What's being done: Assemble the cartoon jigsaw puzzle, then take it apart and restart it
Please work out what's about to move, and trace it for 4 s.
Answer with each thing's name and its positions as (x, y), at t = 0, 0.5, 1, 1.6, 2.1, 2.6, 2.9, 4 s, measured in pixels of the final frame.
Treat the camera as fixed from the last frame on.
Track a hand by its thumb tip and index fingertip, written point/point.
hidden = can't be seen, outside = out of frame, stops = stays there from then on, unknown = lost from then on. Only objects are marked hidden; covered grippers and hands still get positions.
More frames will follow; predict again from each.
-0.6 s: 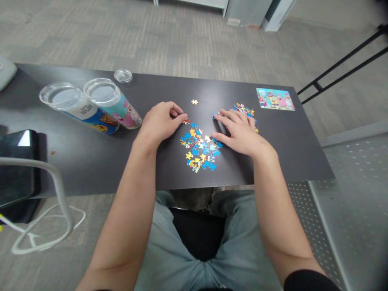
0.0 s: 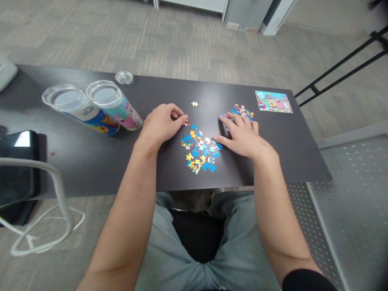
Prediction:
pile of pink, blue and yellow puzzle pieces: (242, 112) (242, 112) (242, 112) (242, 112) (238, 117) (230, 113) (228, 107) (237, 105)
left hand: (185, 119)/(182, 119) (184, 120)/(183, 120) (182, 121)/(183, 120) (184, 120)/(183, 119) (185, 118)/(180, 117) (183, 115)/(181, 116) (181, 110)/(179, 115) (212, 169)/(191, 127)
right hand: (213, 137)/(215, 119) (188, 124)/(190, 108) (189, 129)/(191, 110) (201, 134)/(205, 115) (223, 136)/(231, 113) (223, 119)/(230, 103) (218, 111)/(230, 96) (214, 131)/(218, 107)

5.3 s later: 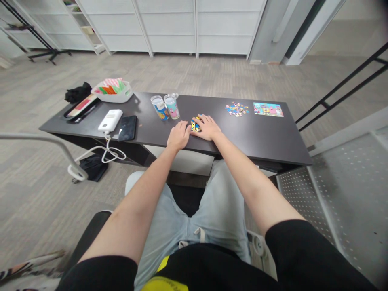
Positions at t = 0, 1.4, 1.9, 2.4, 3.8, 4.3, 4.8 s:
pile of blue and yellow puzzle pieces: (195, 125) (202, 125) (204, 123) stops
left hand: (190, 126)/(189, 122) (207, 137)/(195, 116) (207, 134)/(201, 117) (210, 135)/(207, 118) (209, 132)/(208, 124) (210, 134)/(207, 120) (203, 119)/(203, 115)
right hand: (187, 133)/(193, 119) (210, 113)/(209, 112) (208, 119)/(207, 119) (211, 119)/(208, 117) (211, 128)/(210, 122) stops

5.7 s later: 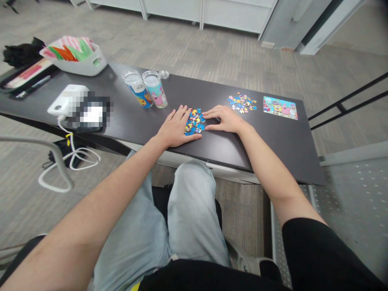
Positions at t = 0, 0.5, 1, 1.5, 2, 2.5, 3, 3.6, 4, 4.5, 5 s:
left hand: (200, 136)/(190, 109) (202, 131)/(196, 109) (200, 126)/(197, 110) (201, 128)/(199, 111) (201, 127)/(201, 116) (200, 127)/(197, 112) (201, 128)/(200, 116) (201, 129)/(201, 117) (201, 130)/(200, 120) (202, 130)/(203, 116) (200, 129)/(198, 115)
right hand: (202, 131)/(199, 121) (205, 125)/(202, 116) (205, 129)/(201, 116) (205, 126)/(204, 119) (205, 126)/(203, 121) (206, 125)/(203, 118) (205, 125)/(203, 119) (205, 126)/(201, 118) (205, 126)/(201, 118) (206, 125)/(202, 116) (208, 123)/(204, 115)

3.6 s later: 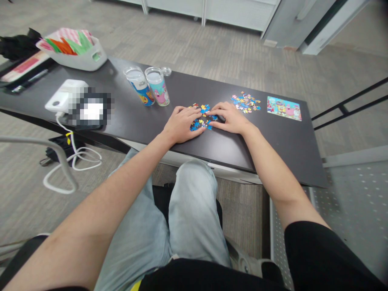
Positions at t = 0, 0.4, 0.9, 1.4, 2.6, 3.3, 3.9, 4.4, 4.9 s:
left hand: (203, 128)/(203, 116) (203, 129)/(203, 119) (204, 130)/(205, 115) (203, 128)/(200, 114) (185, 114)/(185, 113) (188, 116)/(192, 114) (184, 113)/(190, 110) (188, 121)/(189, 115) (189, 122)/(189, 116)

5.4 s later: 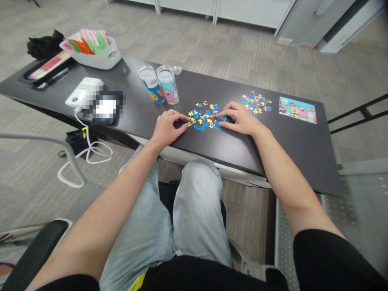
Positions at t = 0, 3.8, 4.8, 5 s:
blue, white and pink puzzle piece: hidden (208, 125) (211, 131) (212, 133)
left hand: (186, 125)/(188, 123) (207, 133)/(191, 165) (216, 123)/(198, 156) unknown
right hand: (217, 126)/(214, 119) (209, 129)/(208, 123) (212, 132)/(210, 131) (212, 131)/(210, 133)

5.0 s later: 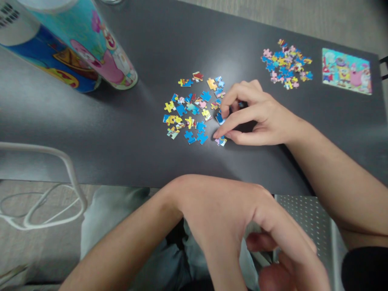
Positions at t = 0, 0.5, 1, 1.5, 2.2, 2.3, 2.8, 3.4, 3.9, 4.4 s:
blue, white and pink puzzle piece: (221, 141) (222, 144) (225, 143) (227, 143) (229, 143) (229, 142) (228, 139) (228, 141) stops
right hand: (219, 138)/(215, 138) (222, 144)/(219, 138) (223, 147)/(223, 140) (227, 143)/(223, 141) (227, 144)/(219, 141) (228, 148)/(221, 142) (231, 148)/(209, 139) (232, 123)/(234, 118) (236, 107)/(237, 108) (238, 102)/(236, 106)

